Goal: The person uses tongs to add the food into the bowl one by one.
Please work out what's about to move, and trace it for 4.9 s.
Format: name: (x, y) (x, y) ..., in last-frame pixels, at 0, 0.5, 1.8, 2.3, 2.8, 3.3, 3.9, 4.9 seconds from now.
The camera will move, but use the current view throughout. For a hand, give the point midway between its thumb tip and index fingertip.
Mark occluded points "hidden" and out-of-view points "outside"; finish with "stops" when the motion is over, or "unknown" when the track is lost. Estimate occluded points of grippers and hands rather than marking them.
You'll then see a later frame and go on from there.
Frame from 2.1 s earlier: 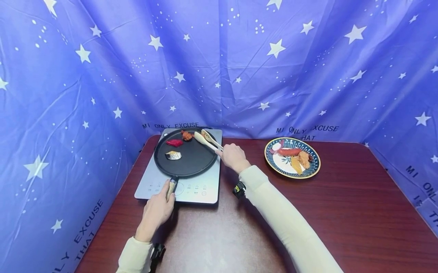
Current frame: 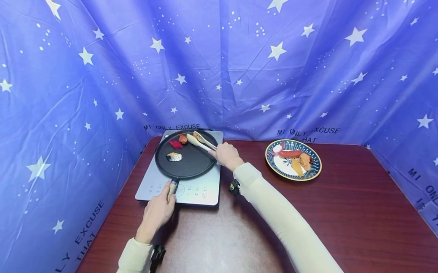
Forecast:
cream kitchen tongs: (205, 145) (208, 142) (278, 153) (299, 167) (310, 175) (306, 173) (309, 175) (306, 172)
right hand: (220, 154) (225, 152) (298, 167) (318, 181) (331, 191) (328, 190) (330, 192) (328, 189)

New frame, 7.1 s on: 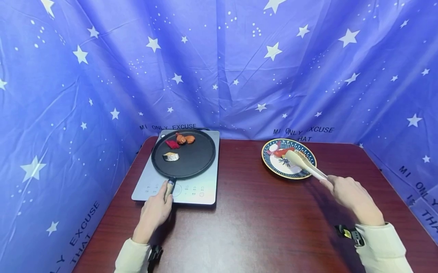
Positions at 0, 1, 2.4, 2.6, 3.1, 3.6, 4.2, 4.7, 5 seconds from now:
cream kitchen tongs: (309, 168) (306, 162) (297, 153) (291, 150) (273, 146) (253, 147) (236, 152) (224, 158) (221, 159)
flat yellow food strip: hidden (288, 152) (275, 143) (268, 140) (249, 137) (231, 139) (214, 146) (204, 153) (202, 155)
right hand: (330, 183) (326, 174) (318, 168) (312, 168) (294, 163) (274, 162) (257, 164) (246, 169) (242, 170)

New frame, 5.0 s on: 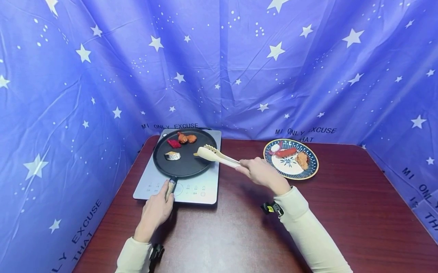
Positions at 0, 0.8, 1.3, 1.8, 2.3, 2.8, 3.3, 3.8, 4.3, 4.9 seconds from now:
cream kitchen tongs: (223, 159) (217, 159) (214, 159) (209, 158) (205, 158) (200, 157) (196, 157) (195, 156) (200, 151) (247, 149)
flat yellow food strip: (203, 155) (199, 156) (196, 156) (192, 155) (187, 154) (184, 154) (181, 154) stops
right hand: (244, 170) (237, 171) (233, 170) (228, 167) (224, 167) (219, 167) (214, 166) (213, 165) (222, 162) (264, 160)

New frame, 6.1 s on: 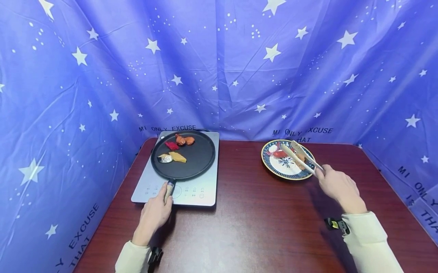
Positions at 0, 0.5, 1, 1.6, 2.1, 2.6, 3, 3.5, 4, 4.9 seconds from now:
cream kitchen tongs: (302, 159) (313, 165) (310, 166) (307, 168) (308, 169) (307, 168) (306, 168) (305, 169) (305, 167) (303, 164)
golden breaded chicken piece: (300, 160) (300, 160) (300, 160) (298, 160) (298, 159) (298, 158) (296, 157) (296, 158) (293, 155) (290, 151)
right hand: (325, 170) (335, 179) (334, 178) (327, 181) (326, 185) (327, 185) (327, 186) (327, 189) (327, 188) (325, 185)

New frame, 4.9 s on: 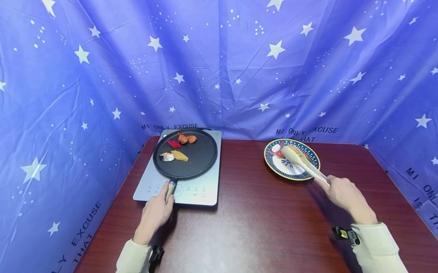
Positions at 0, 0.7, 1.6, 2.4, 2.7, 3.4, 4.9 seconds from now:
cream kitchen tongs: (307, 165) (300, 157) (269, 148) (236, 151) (226, 155) (217, 158) (211, 159)
golden breaded chicken piece: (294, 151) (287, 143) (254, 133) (221, 137) (211, 143) (204, 148) (198, 151)
right hand: (329, 186) (323, 177) (292, 166) (258, 167) (248, 170) (238, 171) (230, 169)

